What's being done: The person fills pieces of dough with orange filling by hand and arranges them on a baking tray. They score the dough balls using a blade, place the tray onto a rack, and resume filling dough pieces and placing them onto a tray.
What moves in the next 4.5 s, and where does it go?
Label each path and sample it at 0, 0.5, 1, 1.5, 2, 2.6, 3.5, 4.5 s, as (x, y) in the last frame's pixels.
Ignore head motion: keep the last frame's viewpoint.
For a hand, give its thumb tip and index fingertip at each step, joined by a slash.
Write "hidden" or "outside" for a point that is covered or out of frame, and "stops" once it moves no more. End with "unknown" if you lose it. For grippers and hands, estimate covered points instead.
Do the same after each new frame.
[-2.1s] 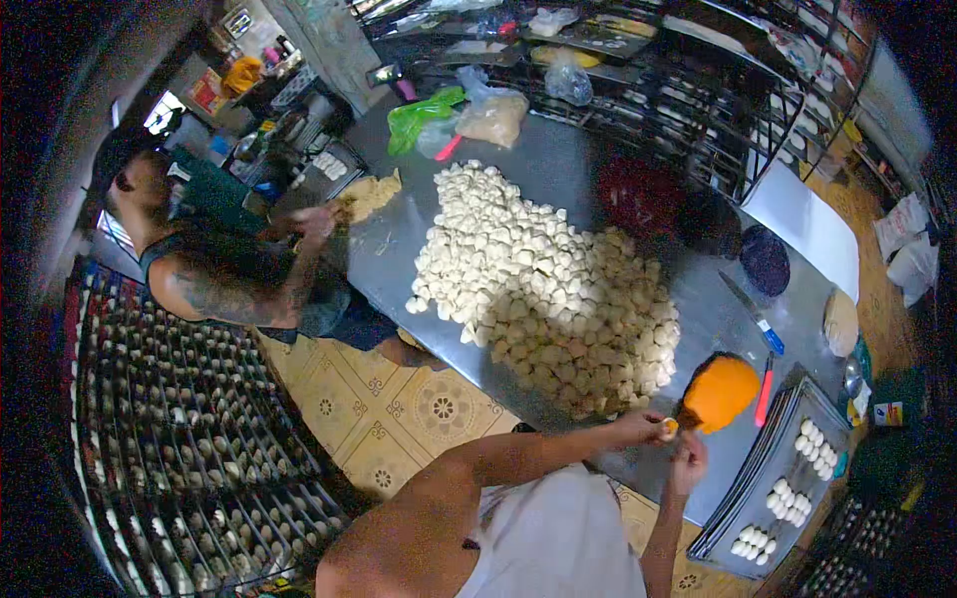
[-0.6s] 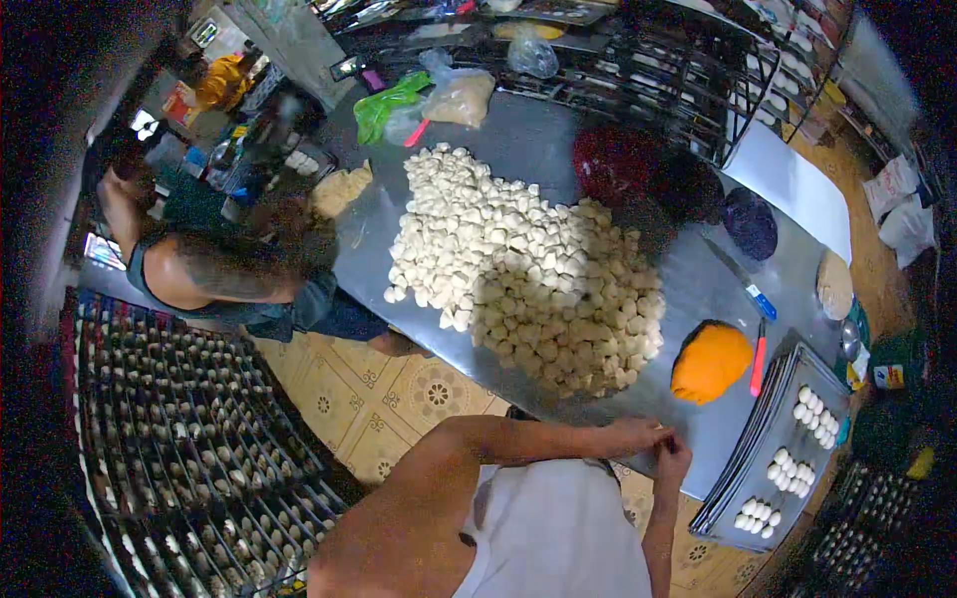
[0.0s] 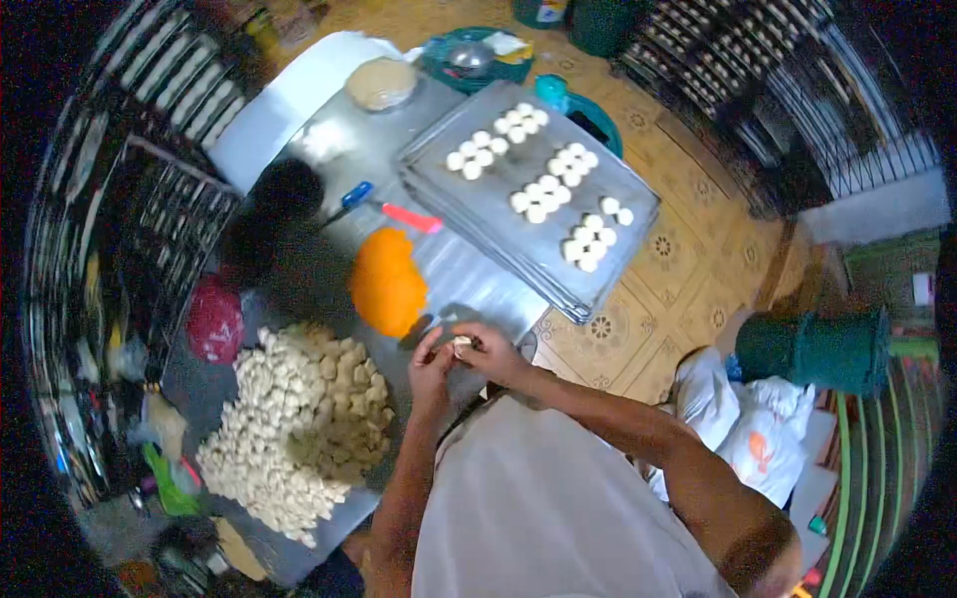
small dough ball: (462, 345) (610, 207) (616, 200) stops
small dough ball: hidden hidden hidden (390, 413) (393, 409) (372, 417) (415, 388) (427, 368)
left hand: (446, 344)/(442, 329) (470, 349)/(470, 342) (336, 372)/(334, 368) (412, 407)/(410, 400) (412, 375)/(416, 369) (404, 379)/(410, 376) (437, 363)/(437, 359) (444, 349)/(444, 336)
right hand: (459, 344)/(453, 338) (615, 197)/(623, 199) (492, 279)/(490, 274) (411, 332)/(405, 323) (418, 350)/(425, 354) (410, 371)/(406, 370) (443, 360)/(440, 357) (453, 341)/(449, 327)

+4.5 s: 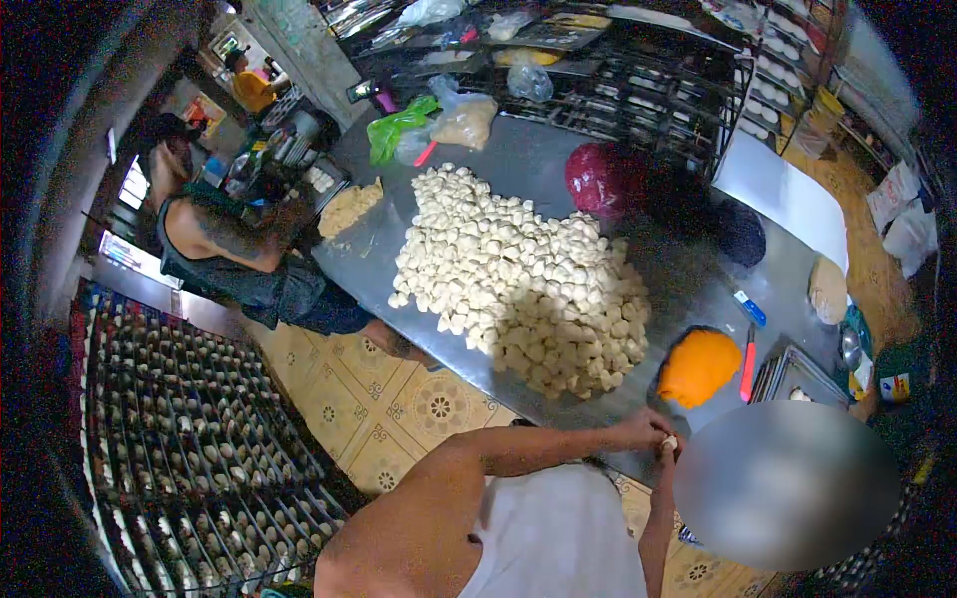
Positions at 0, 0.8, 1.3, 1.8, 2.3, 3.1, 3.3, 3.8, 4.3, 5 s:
small dough ball: (670, 443) (783, 554) (777, 546) (769, 535) hidden hidden hidden hidden hidden hidden
small dough ball: hidden hidden hidden (616, 368) (604, 430) (637, 413) (630, 415) (642, 421) (638, 435) (645, 425)
left hand: (664, 440)/(670, 436) (670, 471)/(672, 461) (632, 422)/(629, 417) (620, 375)/(621, 360) (606, 432)/(605, 432) (637, 420)/(637, 424) (635, 418)/(633, 420) (646, 420)/(646, 421) (634, 435)/(636, 434) (635, 424)/(646, 416)
right hand: (668, 445)/(675, 437) (771, 547)/(770, 549) (771, 543)/(776, 540) (678, 424)/(685, 416) (675, 397)/(679, 397) (644, 420)/(641, 414) (637, 423)/(636, 420) (647, 423)/(645, 419) (644, 438)/(645, 432) (660, 433)/(665, 423)

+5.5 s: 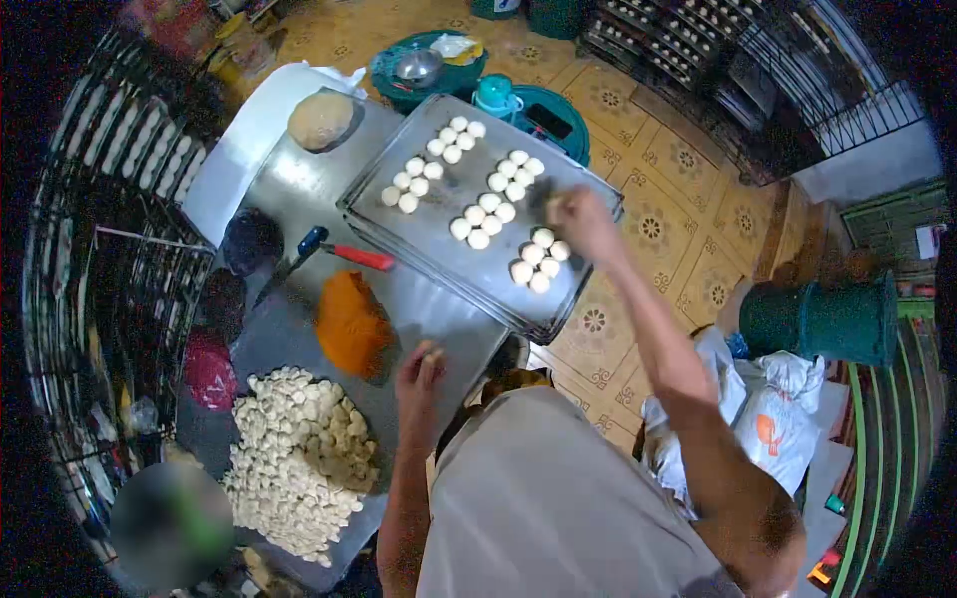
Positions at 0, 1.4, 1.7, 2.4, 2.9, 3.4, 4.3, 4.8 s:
small dough ball: (556, 206) hidden hidden hidden hidden hidden hidden (574, 196)
small dough ball: hidden (396, 429) (383, 393) (383, 391) (391, 398) (423, 382) (404, 387) (601, 206)
left hand: (430, 358)/(429, 344) (388, 435)/(393, 429) (381, 404)/(388, 397) (378, 408)/(385, 404) (382, 408)/(388, 402) (416, 399)/(414, 389) (395, 397)/(397, 391) (536, 270)/(510, 232)
right hand: (556, 211)/(559, 206) (381, 355)/(382, 353) (386, 404)/(382, 400) (378, 405)/(370, 404) (388, 407)/(381, 406) (418, 390)/(422, 387) (396, 397)/(394, 390) (607, 206)/(605, 193)

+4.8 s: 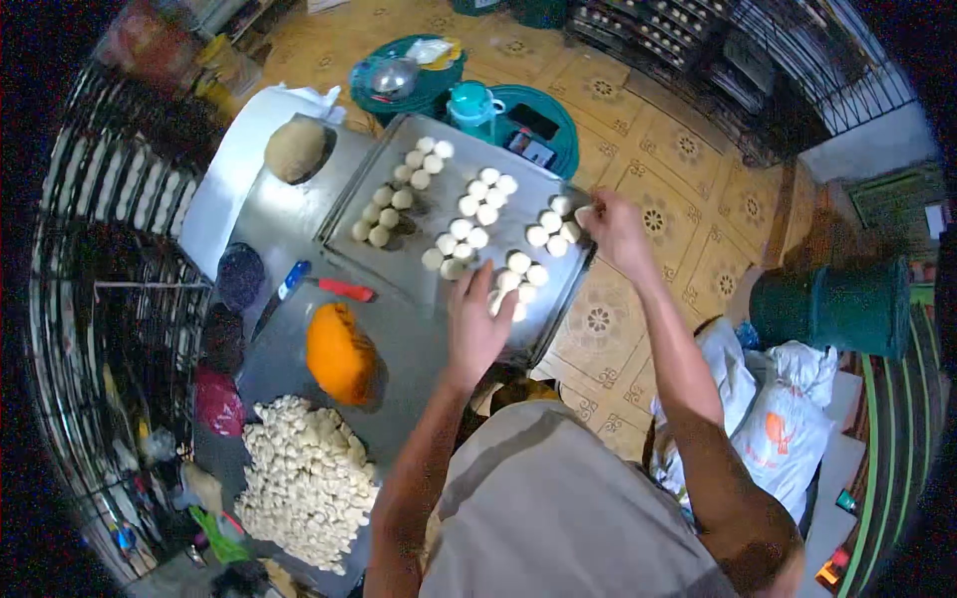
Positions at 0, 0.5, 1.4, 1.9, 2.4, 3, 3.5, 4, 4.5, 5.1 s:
metal baking tray: (461, 232) (461, 232) (461, 232) (449, 224) (467, 227) (462, 251) (470, 258) stops
red-handled blade: (341, 287) (341, 287) (332, 283) (439, 332) (564, 289) (548, 150) (419, 293) (412, 310) (458, 345) (447, 307)
small dough ball: (583, 217) (561, 211) (464, 146) stops
left hand: (513, 296)/(480, 259) (570, 240)/(544, 214) (298, 322)/(292, 308) (337, 219)/(338, 217) (357, 196)/(354, 196) (422, 366)/(428, 358) (384, 304)/(358, 286) (388, 301)/(368, 284) (449, 346)/(427, 330) (425, 327)/(402, 310)
right hand: (586, 221)/(584, 204) (570, 216)/(560, 203) (352, 302)/(351, 288) (434, 358)/(443, 360) (556, 304)/(564, 301) (554, 171)/(550, 171) (431, 303)/(417, 278) (405, 310)/(388, 290) (466, 352)/(450, 337) (452, 314)/(432, 290)

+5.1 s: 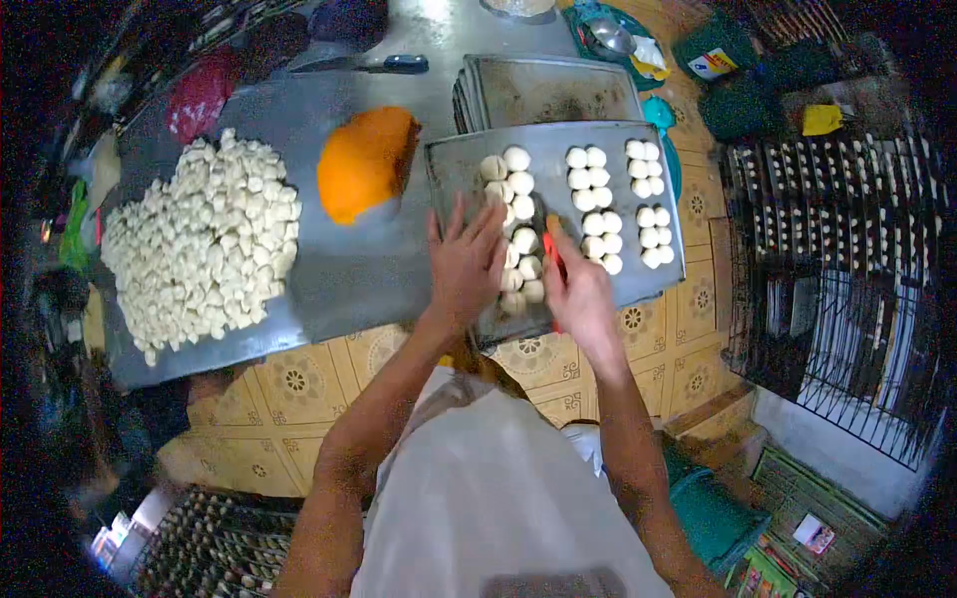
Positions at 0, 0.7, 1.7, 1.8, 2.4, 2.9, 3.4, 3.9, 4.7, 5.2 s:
red-handled blade: (549, 251) (559, 265) (600, 177) (594, 182) (610, 263) (638, 270) (617, 200) (629, 261) (658, 168) (675, 235)
left hand: (504, 245)/(505, 209) (518, 220)/(516, 190) (578, 183)/(580, 149) (579, 180)/(578, 149) (599, 254)/(597, 224) (596, 259)/(600, 224) (596, 178)/(593, 151) (611, 251)/(613, 222) (639, 170)/(641, 145) (647, 189)/(647, 164)
right hand: (550, 262)/(554, 225) (559, 275)/(558, 232) (604, 186)/(602, 158) (604, 195)/(600, 170) (611, 269)/(608, 241) (637, 294)/(638, 260) (619, 208)/(616, 176) (631, 270)/(631, 239) (659, 176)/(658, 150) (674, 229)/(670, 202)

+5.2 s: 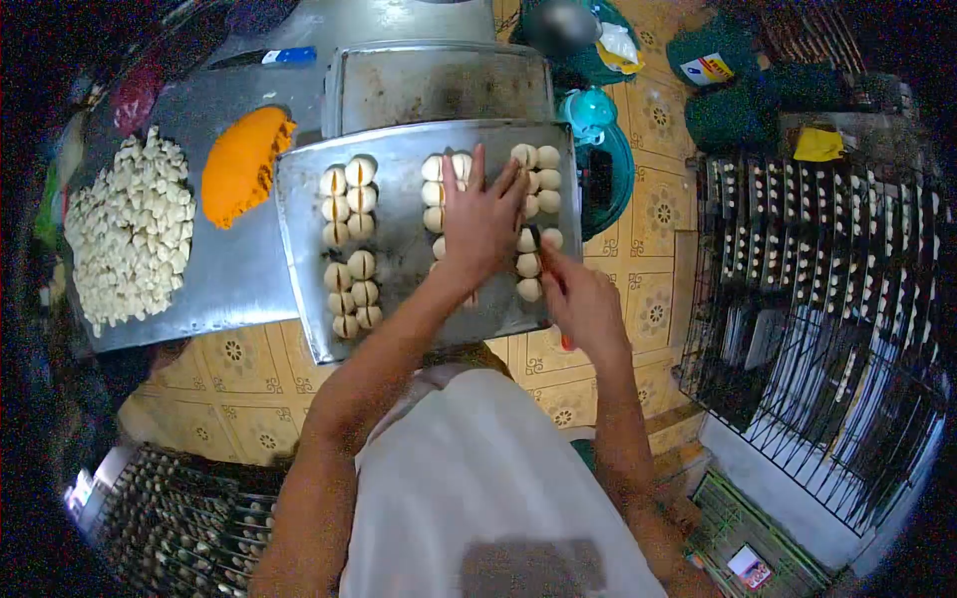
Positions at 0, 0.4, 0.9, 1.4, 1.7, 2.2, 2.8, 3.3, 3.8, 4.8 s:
metal baking tray: (431, 239) (431, 239) (431, 239) (431, 239) (431, 239) (431, 239) (437, 238) (428, 273) (444, 240) (444, 240)
red-handled blade: (546, 269) (543, 302) (566, 261) (563, 195) (574, 273) (569, 352) (594, 305) (533, 256) (389, 192) (434, 163)
left hand: (520, 204)/(525, 172) (528, 282)/(529, 254) (530, 230)/(535, 198) (548, 193)/(556, 158) (550, 239)/(558, 208) (549, 296)/(556, 269) (284, 280)/(288, 276) (413, 410)/(427, 417) (363, 159)/(358, 113) (422, 161)/(424, 118)
right hand: (546, 261)/(547, 225) (542, 299)/(546, 266) (568, 265)/(576, 230) (567, 215)/(569, 181) (569, 271)/(572, 236) (574, 353)/(577, 325) (599, 291)/(596, 295) (524, 243)/(529, 232) (384, 191)/(399, 151) (440, 174)/(444, 132)

